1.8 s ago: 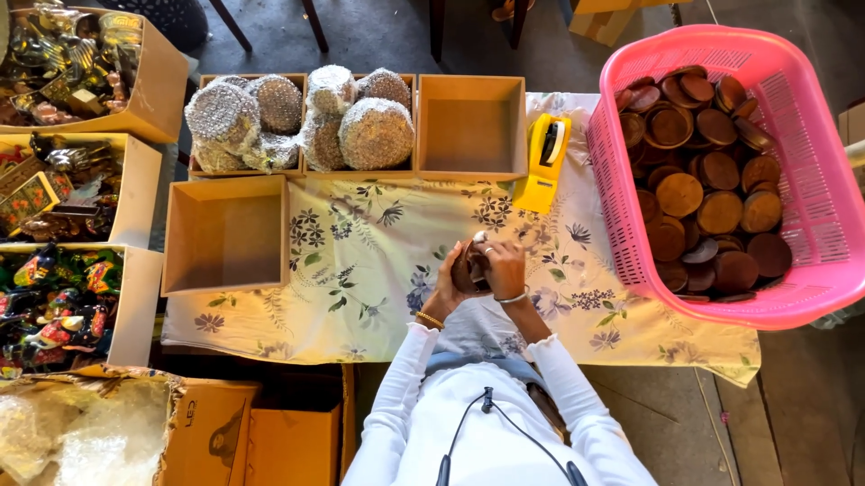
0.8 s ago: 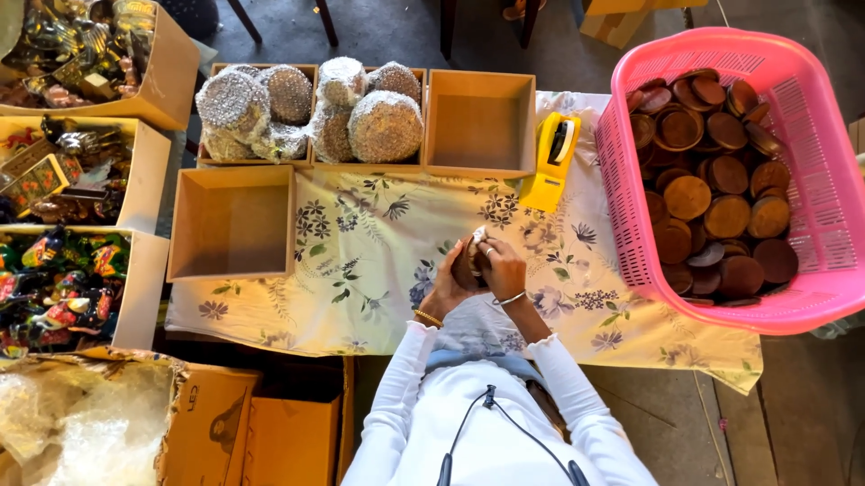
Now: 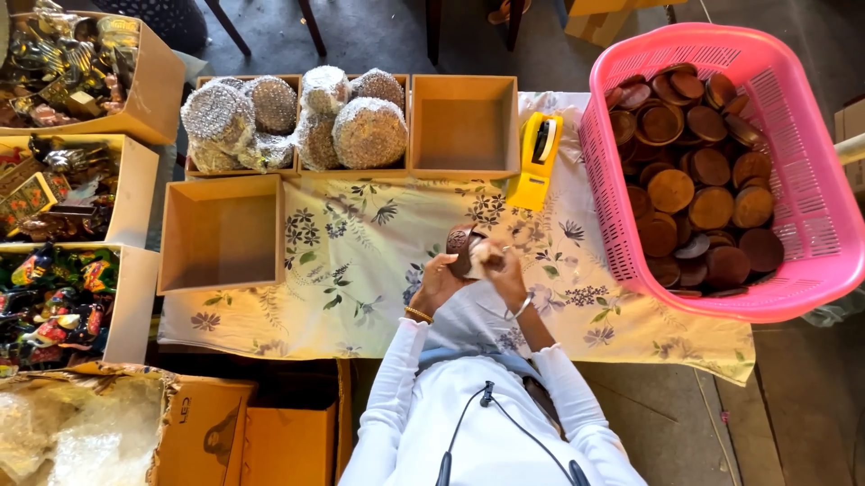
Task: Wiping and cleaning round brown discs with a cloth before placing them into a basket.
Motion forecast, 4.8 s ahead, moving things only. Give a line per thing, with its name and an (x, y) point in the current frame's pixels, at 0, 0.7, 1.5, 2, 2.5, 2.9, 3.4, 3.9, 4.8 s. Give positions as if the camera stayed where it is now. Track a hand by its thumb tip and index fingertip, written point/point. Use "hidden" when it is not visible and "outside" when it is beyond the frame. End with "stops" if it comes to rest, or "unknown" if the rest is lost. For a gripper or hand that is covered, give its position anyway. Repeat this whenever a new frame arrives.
small white cloth: (480, 252) (468, 259) (461, 264) (466, 270) (470, 236) (459, 278) (467, 256) (457, 266) (468, 260)
left hand: (453, 253)/(474, 244) (443, 236)/(472, 239) (437, 241)/(460, 235) (445, 244)/(464, 243) (423, 240)/(459, 231) (439, 243)/(457, 242) (442, 242)/(466, 243) (426, 233)/(460, 239) (443, 243)/(448, 230)
right hand: (476, 264)/(478, 249) (465, 287)/(473, 262) (450, 303)/(456, 269) (465, 282)/(463, 266) (478, 263)/(471, 243) (469, 284)/(462, 266) (465, 284)/(459, 269) (461, 283)/(459, 260) (460, 281)/(467, 256)

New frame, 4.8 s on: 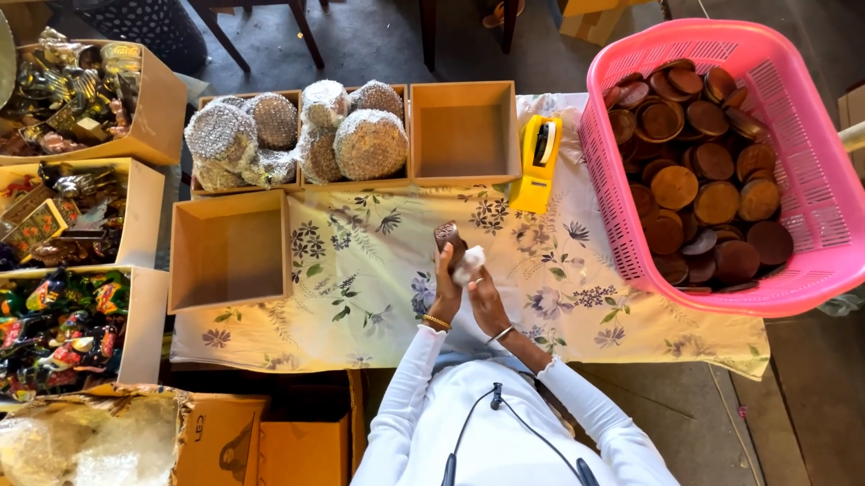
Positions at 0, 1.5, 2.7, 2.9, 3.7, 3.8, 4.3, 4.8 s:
round wooden coaster holder: (451, 247) (458, 257) (479, 267) (469, 264) (454, 259) stops
small white cloth: (470, 263) (482, 250) (504, 238) (519, 229) (455, 240) (467, 242) (431, 251) (467, 259)
left hand: (445, 247)/(449, 234) (440, 245)/(461, 242) (464, 266)/(469, 246) (463, 264)/(459, 244) (433, 258)/(454, 252) stops
right hand: (463, 285)/(469, 259) (484, 266)/(484, 246) (509, 234)/(494, 239) (514, 238)/(522, 229) (460, 240)/(460, 221) (473, 243)/(475, 222) (428, 260)/(424, 247) (473, 243)/(473, 229)

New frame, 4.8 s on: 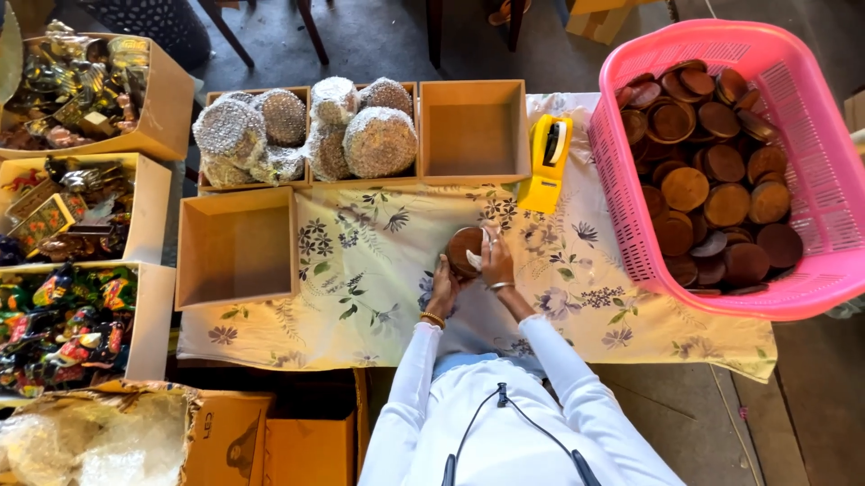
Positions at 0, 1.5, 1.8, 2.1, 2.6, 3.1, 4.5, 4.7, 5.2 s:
left hand: (441, 253)/(460, 250) (486, 286)/(475, 264) (474, 286)/(463, 258) (475, 279)/(463, 262) (479, 279)/(477, 266) (478, 269)/(474, 261) (438, 245)/(474, 250) (440, 251)/(459, 246) (423, 248)/(455, 240)
right hand: (482, 241)/(482, 227) (470, 256)/(468, 249) (489, 239)/(482, 243) (484, 236)/(482, 246) (477, 244)/(479, 243) (499, 240)/(496, 233) (477, 256)/(480, 255) (455, 266)/(462, 251) (459, 293)/(467, 266)

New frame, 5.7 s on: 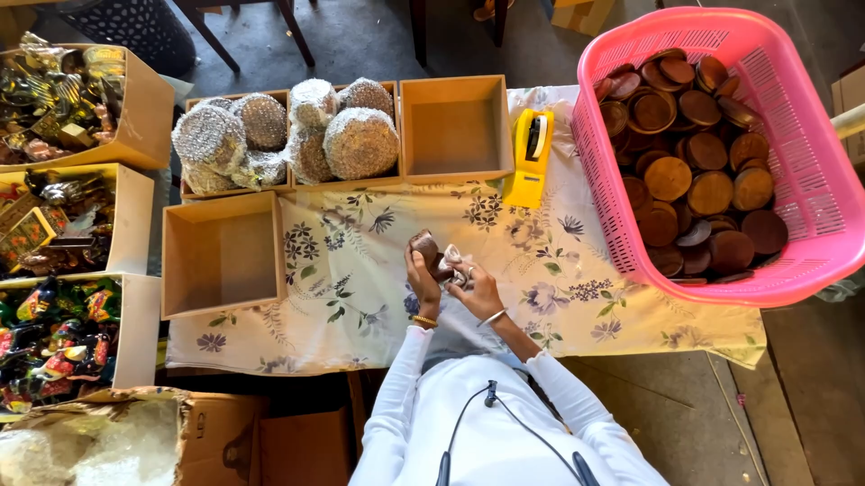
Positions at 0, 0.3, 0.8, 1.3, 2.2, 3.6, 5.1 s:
round wooden coaster holder: (430, 257) (429, 256) (435, 259) (437, 265) (459, 252) stops
small white cloth: (453, 259) (452, 258) (452, 265) (461, 266) (476, 226) (455, 241) (462, 247)
left hand: (414, 252)/(415, 239) (420, 253)/(413, 236) (412, 251)/(439, 242) (410, 247)/(446, 246) (464, 286)/(420, 233) (479, 278)/(442, 236) (482, 280)/(448, 236)
right hand: (447, 285)/(451, 263) (448, 285)/(441, 264) (446, 286)/(444, 263) (462, 288)/(458, 271) (478, 245)/(485, 233) (462, 250)/(464, 247) (459, 244)/(463, 236)

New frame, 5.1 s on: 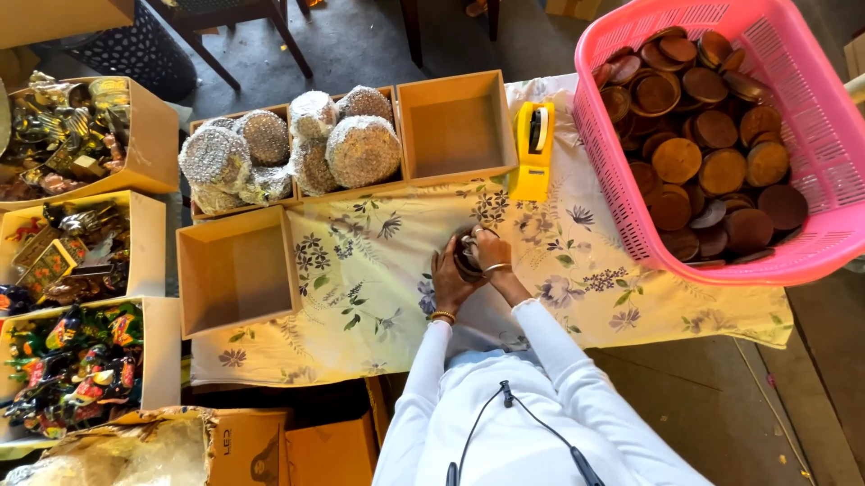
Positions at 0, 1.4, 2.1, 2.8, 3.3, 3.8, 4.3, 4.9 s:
small white cloth: (469, 246) (470, 241) (465, 245) (466, 243) (479, 251) (479, 248) (487, 253) (501, 234)
right hand: (466, 242)/(469, 235) (463, 241)/(474, 234) (461, 252)/(469, 246) (470, 247)/(469, 239) (459, 282)/(467, 269) (450, 293)/(472, 265) (460, 290)/(489, 262) (504, 242)/(503, 230)

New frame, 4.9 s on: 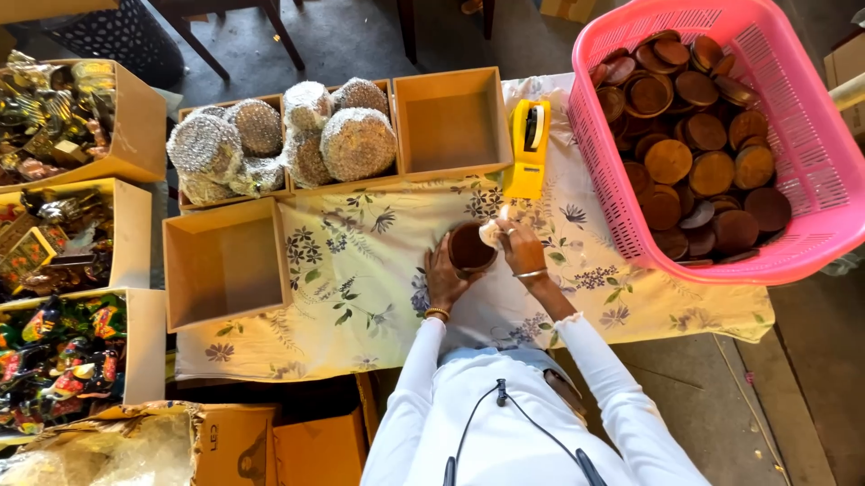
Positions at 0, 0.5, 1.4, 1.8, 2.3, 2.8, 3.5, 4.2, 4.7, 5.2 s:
small white cloth: (493, 229) (492, 253) (463, 258) (464, 225) (457, 252) (512, 283) hidden hidden hidden hidden
brown wooden disc: (707, 131) (707, 131) (707, 131) (707, 131) (707, 131) (707, 131) (707, 131) (693, 134) (694, 121) (643, 135)
left hand: (487, 275)/(446, 233) (484, 275)/(450, 235) (468, 270)/(449, 235) (481, 275)/(452, 235) (476, 268)/(453, 234) (486, 274)/(452, 233) (486, 276)/(451, 238) (495, 273)/(460, 240) (485, 276)/(442, 262) (492, 271)/(446, 253)
right hand: (496, 237)/(496, 225) (491, 259)/(494, 242) (466, 266)/(468, 245) (464, 230)/(467, 215) (469, 258)/(461, 247) (516, 280)/(504, 275) (546, 233)/(552, 199) (673, 142)/(702, 133) (724, 113)/(726, 111) (666, 140)/(663, 135)

